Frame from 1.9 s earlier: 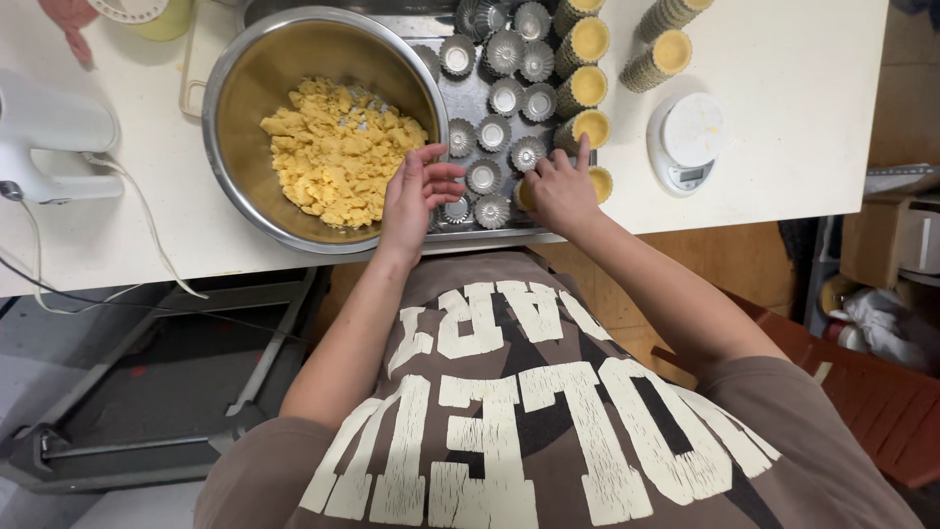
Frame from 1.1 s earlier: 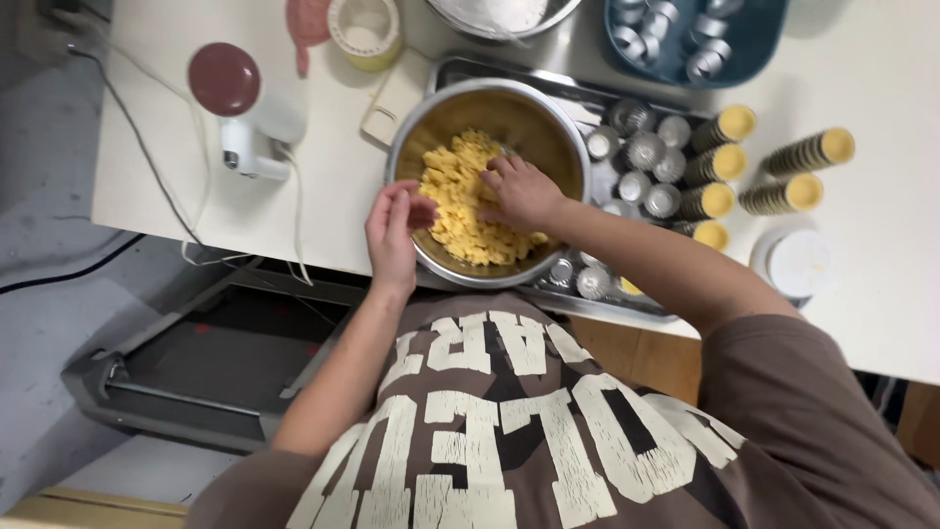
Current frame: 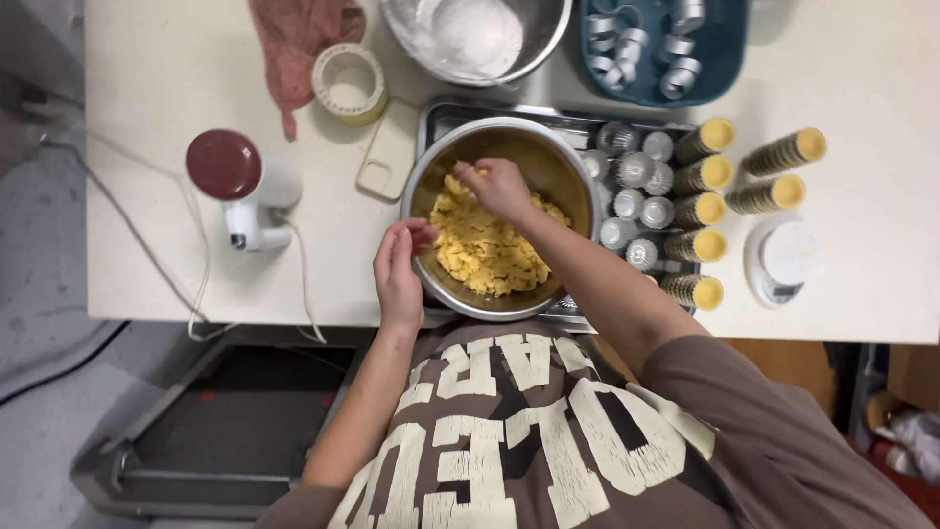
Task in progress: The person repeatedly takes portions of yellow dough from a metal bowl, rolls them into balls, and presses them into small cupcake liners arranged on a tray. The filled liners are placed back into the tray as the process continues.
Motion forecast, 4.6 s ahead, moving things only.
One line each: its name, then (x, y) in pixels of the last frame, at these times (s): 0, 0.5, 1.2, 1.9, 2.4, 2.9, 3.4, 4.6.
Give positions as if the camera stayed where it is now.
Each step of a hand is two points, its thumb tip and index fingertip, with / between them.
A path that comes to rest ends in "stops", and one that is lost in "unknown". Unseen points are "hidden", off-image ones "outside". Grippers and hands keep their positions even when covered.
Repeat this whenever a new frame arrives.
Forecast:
portion of yellow dough: (467, 179) (532, 227) (527, 217) (521, 206) (533, 227) (531, 249) (605, 202) (508, 225)
left hand: (405, 232)/(424, 225) (546, 242)/(537, 196) (482, 185)/(514, 191) (499, 196)/(493, 151) (536, 201)/(507, 141) (521, 218)/(499, 135) (622, 240)/(619, 101) (513, 229)/(514, 219)
right hand: (455, 168)/(473, 189) (572, 185)/(523, 197) (501, 239)/(514, 181) (558, 175)/(502, 171) (624, 184)/(585, 113) (557, 222)/(530, 144) (648, 167)/(563, 114) (521, 228)/(518, 220)

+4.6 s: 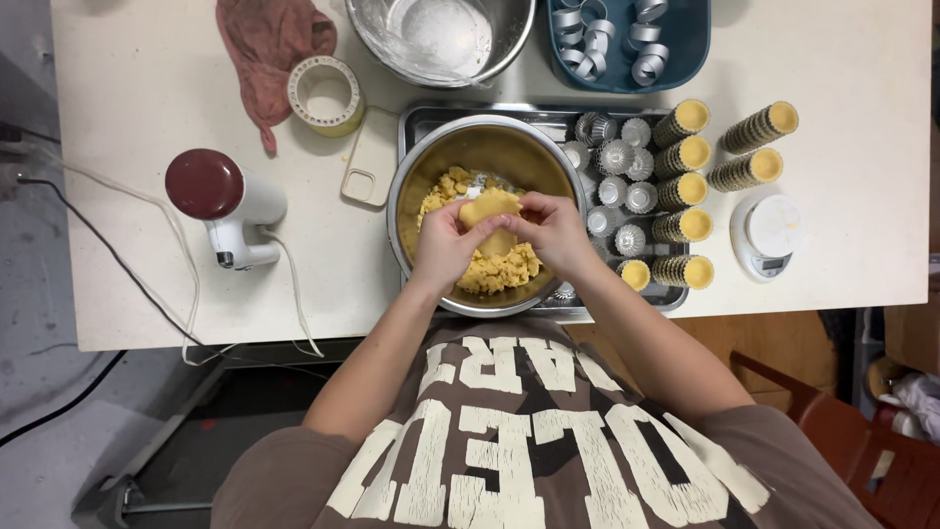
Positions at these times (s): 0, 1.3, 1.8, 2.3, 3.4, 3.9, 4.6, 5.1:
portion of yellow dough: (492, 217) (491, 230) (530, 237) (670, 276) (633, 219) (564, 209) (541, 199) (542, 202)
fluted metal tart mold: (602, 220) (602, 220) (602, 220) (630, 228) (592, 218) hidden hidden hidden
left hand: (498, 221)/(497, 211) (500, 237)/(493, 206) (531, 231)/(534, 207) (632, 224)/(623, 216) (588, 219)/(590, 195) (551, 200)/(553, 193) (535, 193)/(529, 197) (536, 198)/(524, 205)
right hand: (505, 219)/(501, 212) (507, 233)/(503, 224) (536, 237)/(528, 223) (685, 270)/(675, 259) (647, 206)/(639, 189) (568, 204)/(579, 174) (546, 202)/(542, 202) (544, 203)/(537, 205)

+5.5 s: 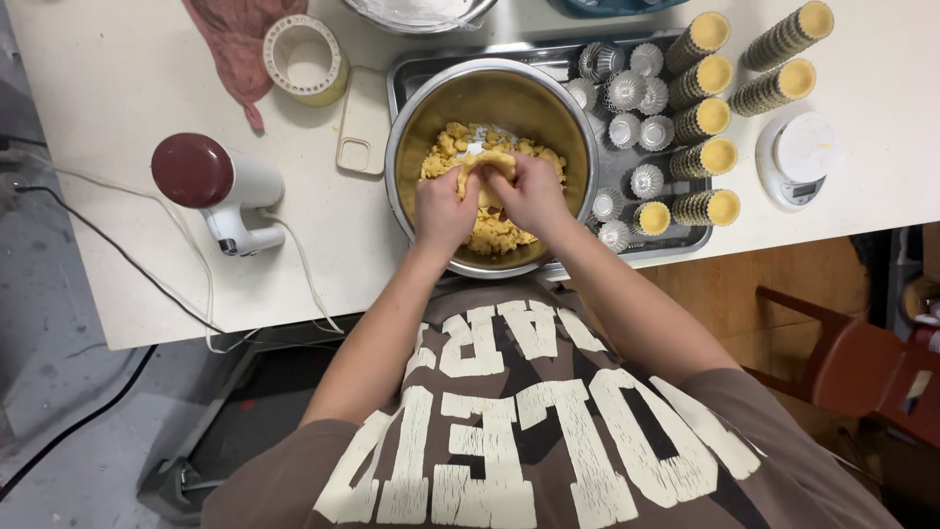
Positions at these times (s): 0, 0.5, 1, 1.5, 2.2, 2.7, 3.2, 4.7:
portion of yellow dough: (488, 170) (486, 171) (494, 165) (496, 161) (485, 158) (496, 184) (507, 175) (507, 172)
left hand: (474, 171)/(471, 173) (482, 175)/(474, 163) (486, 169)/(479, 162) (492, 160)/(482, 152) (489, 158)/(476, 155) (491, 180)/(486, 187) (501, 164)/(493, 162) (500, 174)/(498, 160)
right hand: (491, 173)/(484, 167) (491, 177)/(488, 181) (495, 173)/(490, 168) (496, 170)/(490, 164) (490, 171)/(486, 168) (497, 183)/(499, 178) (503, 174)/(501, 171) (511, 176)/(505, 160)

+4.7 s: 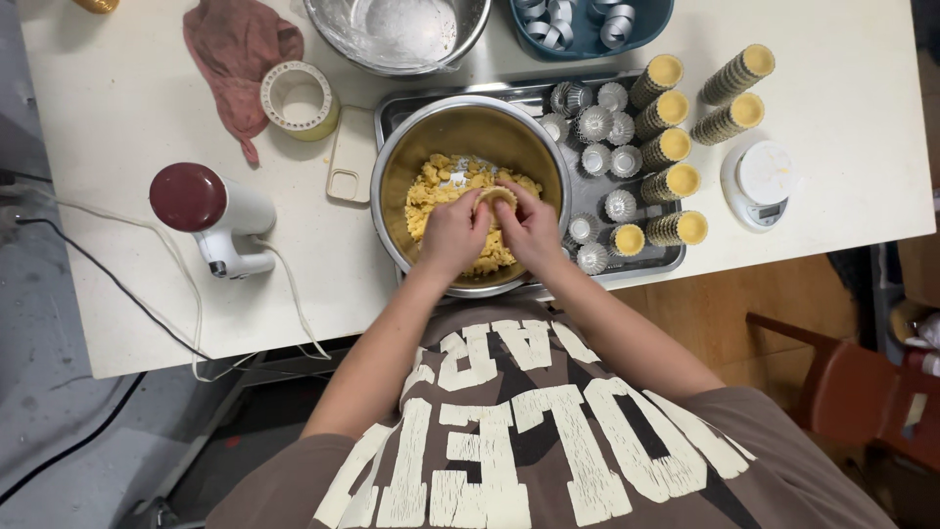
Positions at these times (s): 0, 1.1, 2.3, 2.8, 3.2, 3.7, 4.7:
portion of yellow dough: (496, 200) (516, 215) (512, 212) (505, 212) (514, 209) stops
fluted metal tart mold: (496, 203) (517, 217) (512, 213) (505, 213) (514, 209) (515, 203) (513, 212)
left hand: (490, 202)/(488, 189) (506, 219)/(502, 203) stops
right hand: (501, 204)/(494, 189) (523, 217)/(508, 203) (517, 213)/(504, 191) (512, 213)/(496, 198) (521, 205)/(508, 183) (527, 209)/(516, 192) (518, 214)/(507, 205)

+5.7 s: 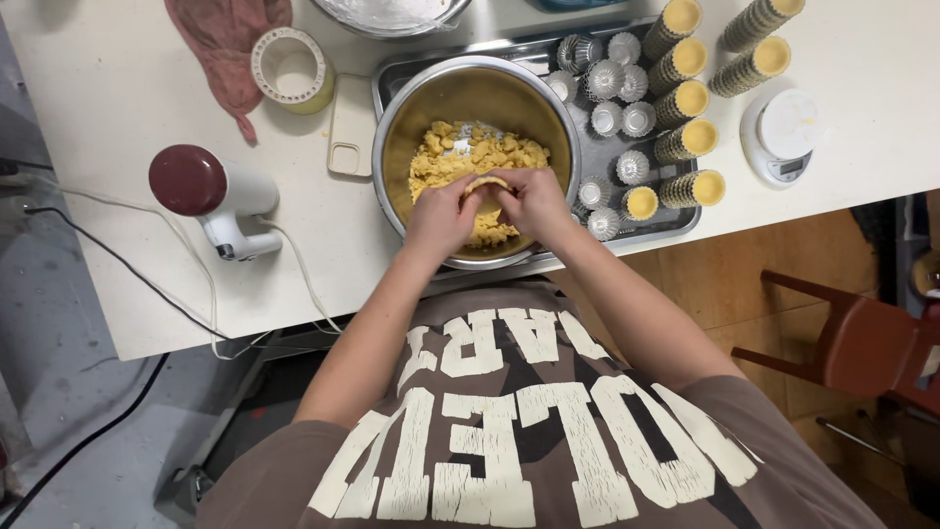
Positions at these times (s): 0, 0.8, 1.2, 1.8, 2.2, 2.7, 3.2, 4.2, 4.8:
left hand: (475, 195)/(474, 177) (473, 190)/(474, 173) (477, 193)/(482, 172) (482, 191)/(484, 174) (481, 190)/(485, 172) (477, 184)/(479, 170) (490, 168)/(486, 168) (496, 175)/(489, 174) (481, 173)/(475, 162)
right hand: (494, 191)/(482, 180) (494, 189)/(481, 168) (492, 191)/(482, 178) (498, 190)/(492, 178) (500, 186)/(491, 172) (497, 187)/(491, 165) (490, 189)/(479, 183) (496, 197)/(495, 188) (503, 204)/(508, 192)

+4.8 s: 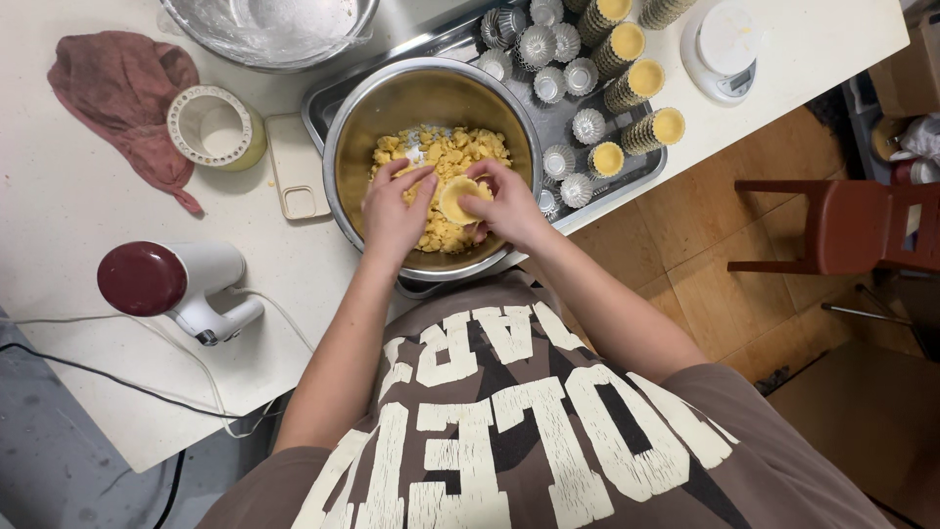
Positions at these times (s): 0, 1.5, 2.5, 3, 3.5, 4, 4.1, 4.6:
portion of yellow dough: (460, 200) (468, 193) (467, 183) (457, 181) (443, 170) (448, 170) (452, 159) (459, 159)
fluted metal tart mold: (460, 201) (468, 195) (467, 185) (457, 181) (443, 170) (447, 167) (452, 159) (458, 156)
left hand: (431, 176)/(424, 166) (443, 169)/(444, 197) (444, 180)/(442, 163) (449, 183)/(454, 163) (438, 175)/(435, 158) (444, 174)/(442, 164) (442, 168)/(439, 152) (456, 171)/(453, 159)
right hand: (463, 201)/(466, 186) (464, 185)/(459, 184) (469, 186)/(460, 159) (462, 183)/(453, 170) (449, 172)/(437, 163) (451, 170)/(441, 157) (462, 153)/(453, 142) (468, 153)/(460, 147)

